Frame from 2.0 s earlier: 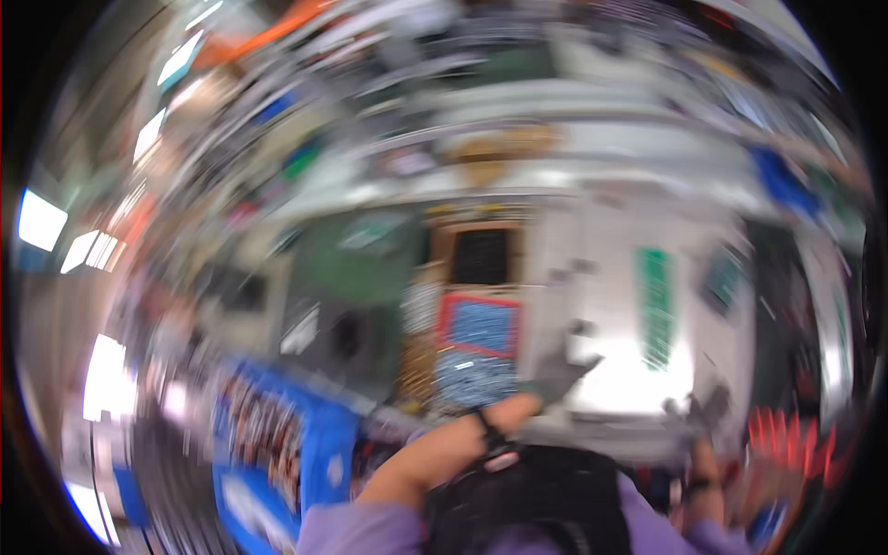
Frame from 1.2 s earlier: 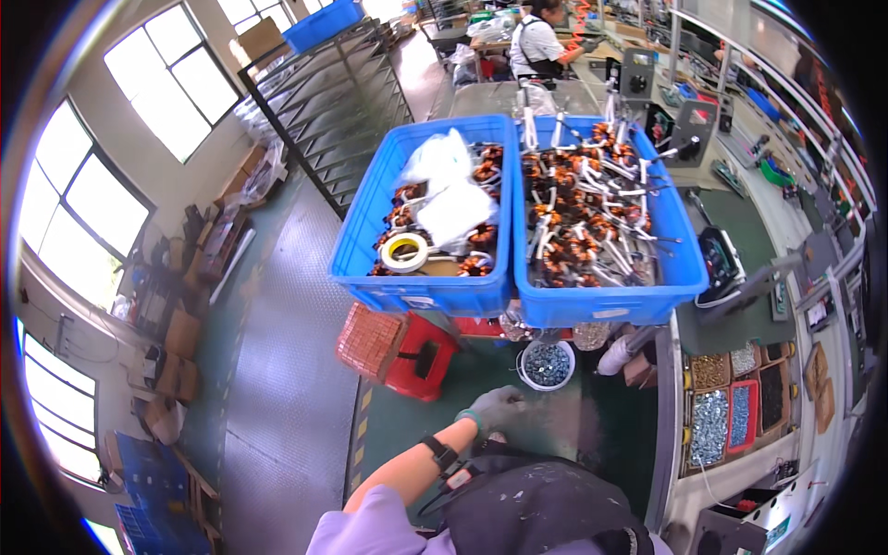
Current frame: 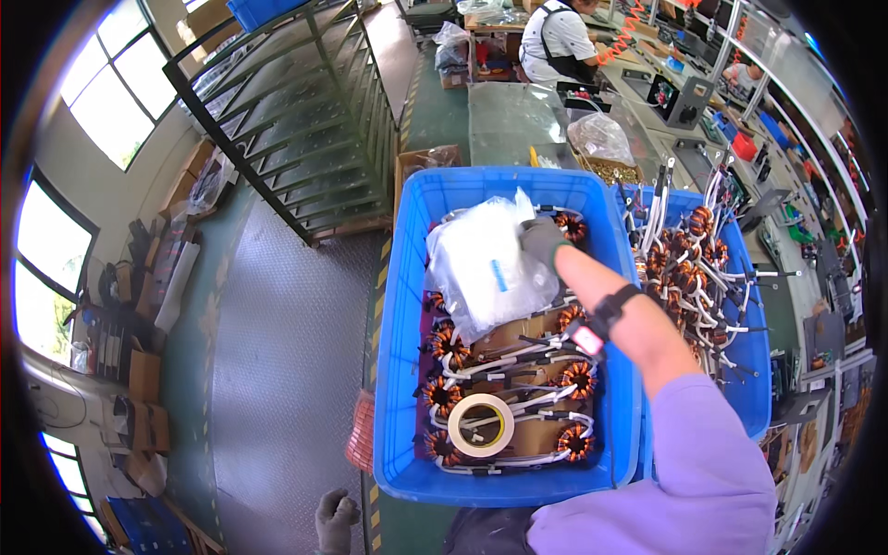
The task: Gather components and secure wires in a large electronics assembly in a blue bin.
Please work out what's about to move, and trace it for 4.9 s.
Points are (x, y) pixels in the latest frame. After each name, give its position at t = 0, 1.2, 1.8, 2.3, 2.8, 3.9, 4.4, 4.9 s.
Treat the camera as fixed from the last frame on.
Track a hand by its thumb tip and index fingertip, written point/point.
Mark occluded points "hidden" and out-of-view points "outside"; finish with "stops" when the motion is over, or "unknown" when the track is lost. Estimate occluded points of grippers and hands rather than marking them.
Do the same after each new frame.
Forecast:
clear plastic bag of white cable ties: (491, 264) (655, 554) hidden hidden hidden (679, 461) outside outside
left hand: (348, 499)/(347, 492) (543, 445)/(543, 426) (416, 456)/(410, 429) (502, 469)/(487, 449) (520, 454)/(515, 447) (513, 445)/(501, 434) outside outside
right hand: (515, 239)/(514, 236) (671, 552)/(672, 549) (668, 470)/(671, 470) (650, 471)/(654, 465) (663, 453)/(659, 453) (675, 472)/(669, 474) outside outside

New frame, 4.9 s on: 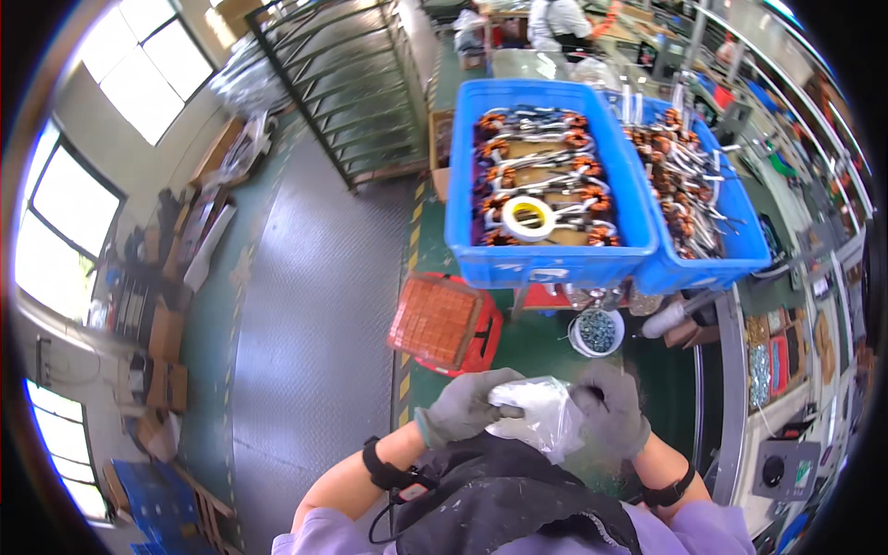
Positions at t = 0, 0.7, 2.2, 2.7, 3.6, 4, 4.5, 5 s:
clear plastic bag of white cable ties: (538, 413) (316, 322) (511, 419) (342, 276) (354, 135) (425, 44) (488, 39) (514, 62)
roll of tape with yellow core: (527, 218) (524, 182) hidden hidden hidden hidden hidden hidden
left hand: (523, 414)/(527, 388) (296, 288)/(301, 283) (494, 397)/(507, 406) (331, 266)/(343, 260) (344, 116)/(357, 116) (403, 34)/(409, 41) (484, 26)/(486, 28) (494, 46)/(495, 50)
right hand: (577, 391)/(579, 389) (502, 218)/(517, 206) (583, 494)/(591, 492) (364, 290)/(379, 271) (381, 145)/(391, 144) (428, 61)/(430, 59) (504, 50)/(515, 56) (545, 109)/(545, 114)

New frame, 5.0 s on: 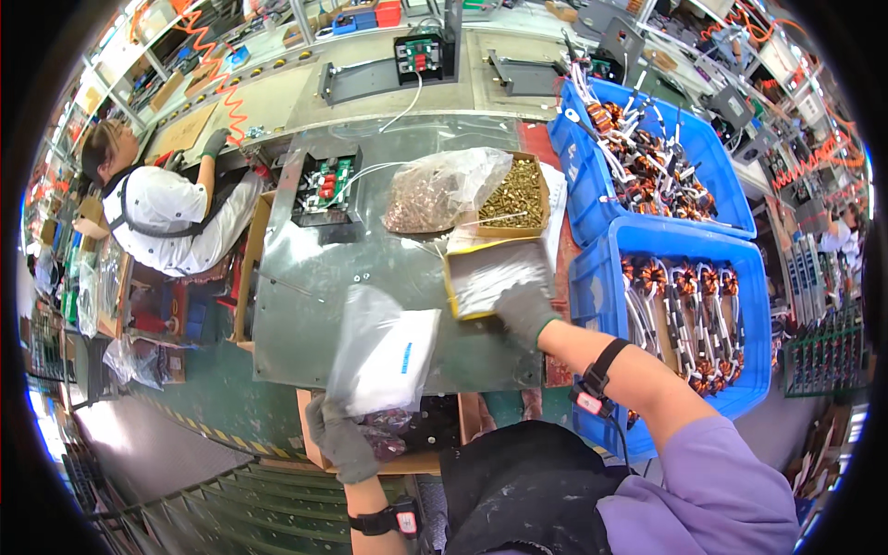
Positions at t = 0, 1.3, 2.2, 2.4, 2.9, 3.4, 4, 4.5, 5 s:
clear plastic bag of white cable ties: (384, 355) (414, 370) (445, 411) (432, 391) (466, 396) (478, 421) (482, 424) (520, 456) (527, 447)
small yellow cardboard box: (497, 277) (438, 292) stops
red-handled cutting pliers: hidden (442, 414) (553, 327) (536, 332) (542, 309) stops
left hand: (326, 400)/(331, 395) (361, 384)/(349, 373) (330, 417)/(346, 402) (343, 401)/(360, 391) (421, 386)/(436, 384) (455, 421)/(457, 416) (475, 425)/(492, 429) (536, 499)/(551, 481) (547, 490)/(539, 475)
right hand: (508, 309)/(509, 310) (464, 408)/(464, 404) (563, 325)/(564, 320) (553, 340)/(551, 333) (472, 429)/(453, 390) (495, 449)/(488, 440) (511, 469)/(498, 463) (564, 514)/(552, 508) (572, 516)/(567, 510)

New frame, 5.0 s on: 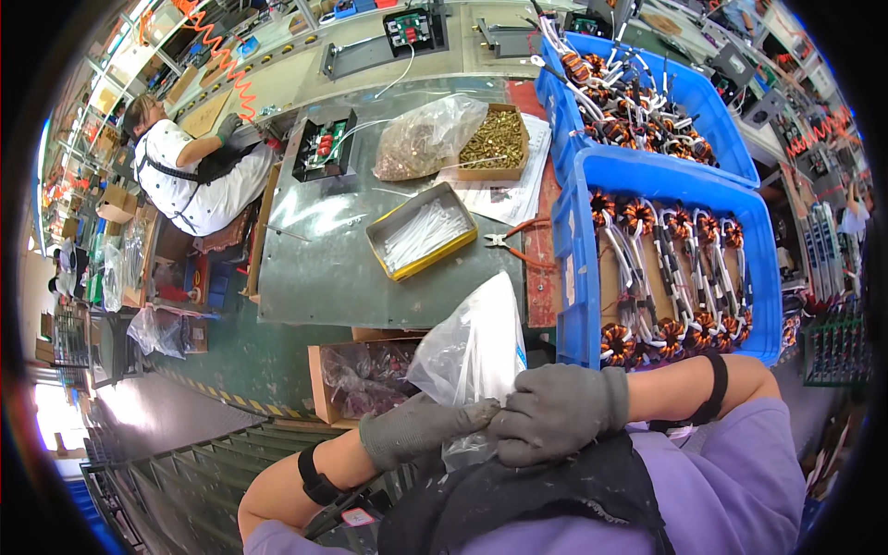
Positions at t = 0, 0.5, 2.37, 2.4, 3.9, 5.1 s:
clear plastic bag of white cable ties: (472, 358) (483, 365) (440, 354) (438, 355) (543, 267) (505, 275)
left hand: (492, 409)/(495, 399) (487, 412)/(496, 384) (476, 419)/(431, 357) (477, 416)/(426, 353) (495, 303)/(506, 274) (476, 302)/(473, 284)
right hand: (519, 444)/(511, 435) (558, 405)/(560, 377) (494, 398)/(492, 383) (492, 391)/(491, 376) (619, 265)/(610, 234) (528, 344)/(511, 272)

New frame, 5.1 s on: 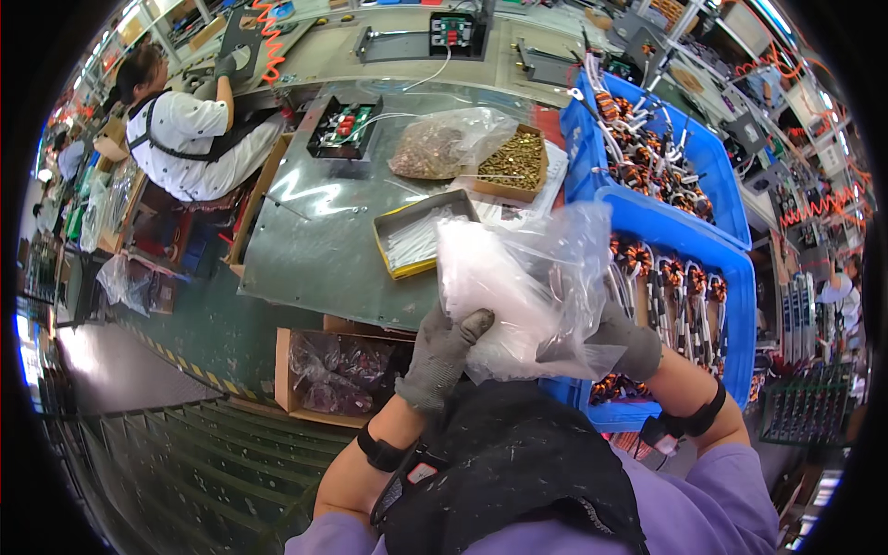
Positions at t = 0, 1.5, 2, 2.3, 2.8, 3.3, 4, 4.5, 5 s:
clear plastic bag of white cable ties: (524, 291) (412, 196) (406, 197) (404, 204) (400, 200) (418, 209) (422, 208) (378, 228) (369, 220)
left hand: (492, 313)/(486, 294) (408, 223)/(400, 210) (406, 231)/(384, 225) (405, 234)/(383, 225) (400, 229)/(384, 220) (390, 247)/(384, 237) (396, 233)/(388, 230) (366, 250)/(374, 241) (358, 214)/(339, 207)
right hand: (540, 361)/(532, 290) (422, 223)/(407, 211) (427, 226)/(412, 212) (423, 234)/(413, 213) (425, 228)/(419, 212) (431, 243)/(417, 224) (431, 225)/(412, 201) (446, 234)/(428, 224) (435, 241)/(427, 236)

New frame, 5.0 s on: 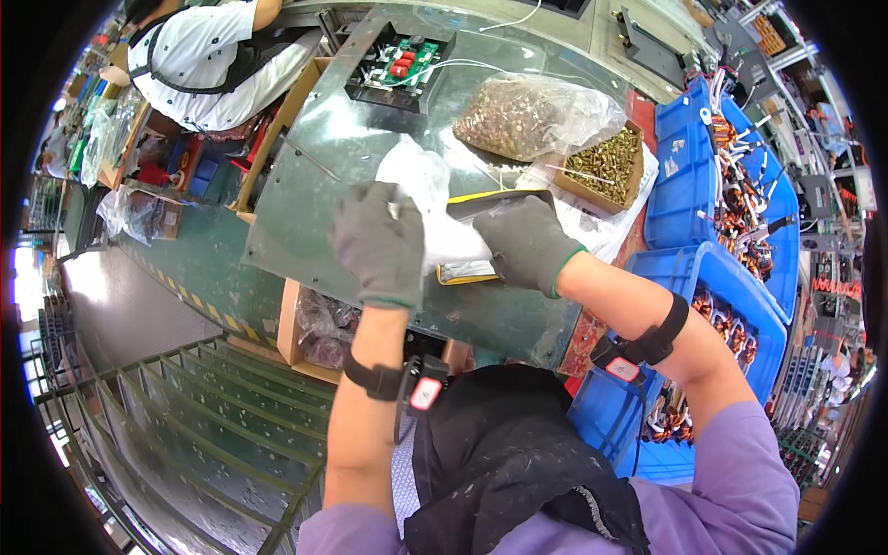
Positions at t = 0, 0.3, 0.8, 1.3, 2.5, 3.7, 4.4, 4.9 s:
clear plastic bag of white cable ties: (423, 208) (415, 219) (433, 224) (407, 235) (349, 243) (671, 286) (635, 304) (608, 286)
left hand: (410, 201)/(384, 185) (375, 208)/(365, 210) (383, 209)/(373, 202) (377, 220)/(370, 210) (316, 244)/(312, 235) (581, 289)/(538, 214) (567, 273)/(548, 231) (541, 216)/(532, 217)
right hand: (503, 249)/(494, 238) (513, 229)/(500, 212) (532, 227)/(513, 203) (509, 258)/(480, 212) (522, 224)/(515, 196) (653, 260)/(606, 229) (594, 298)/(572, 266) (560, 276)/(535, 251)

